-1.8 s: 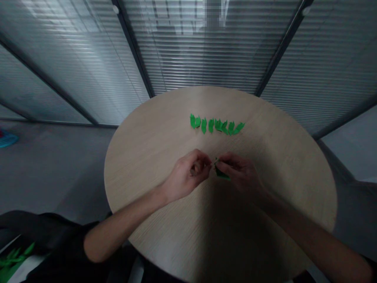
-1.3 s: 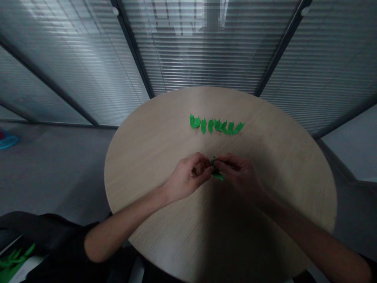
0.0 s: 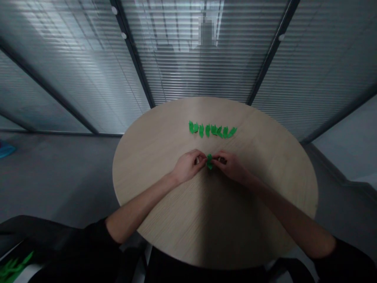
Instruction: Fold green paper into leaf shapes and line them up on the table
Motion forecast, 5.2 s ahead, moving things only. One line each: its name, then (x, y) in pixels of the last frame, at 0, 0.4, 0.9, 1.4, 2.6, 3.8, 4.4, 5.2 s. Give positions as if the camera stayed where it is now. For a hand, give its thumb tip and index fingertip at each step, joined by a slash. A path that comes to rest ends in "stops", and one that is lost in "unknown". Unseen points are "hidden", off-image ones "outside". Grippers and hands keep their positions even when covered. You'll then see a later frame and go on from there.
left hand: (206, 160)/(205, 161) (198, 152)/(198, 157) (176, 143)/(172, 151) (174, 142)/(170, 149) (174, 141)/(170, 149) (174, 142)/(170, 148) (174, 141)/(170, 142) (206, 156)/(206, 155)
right hand: (211, 161)/(210, 161) (219, 149)/(222, 157) (243, 144)/(248, 153) stops

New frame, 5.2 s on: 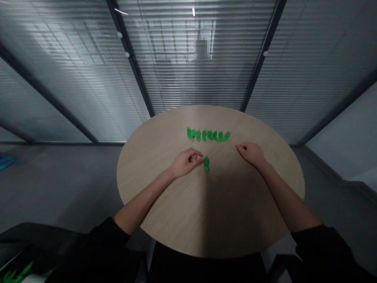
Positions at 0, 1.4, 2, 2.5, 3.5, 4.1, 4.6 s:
green folded paper leaf: (206, 164) (199, 154) (199, 153) (199, 151) (201, 153) (191, 145) (185, 136)
left hand: (203, 159)/(203, 157) (198, 153)/(195, 157) (198, 154)/(196, 158) (198, 153)/(196, 157) (200, 154)/(198, 157) (190, 146)/(188, 149) (182, 135)/(182, 137)

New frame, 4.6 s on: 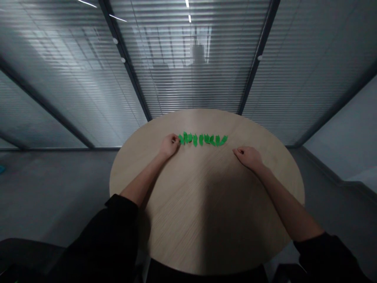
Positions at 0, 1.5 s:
left hand: (178, 139)/(178, 141) (173, 157)/(170, 163)

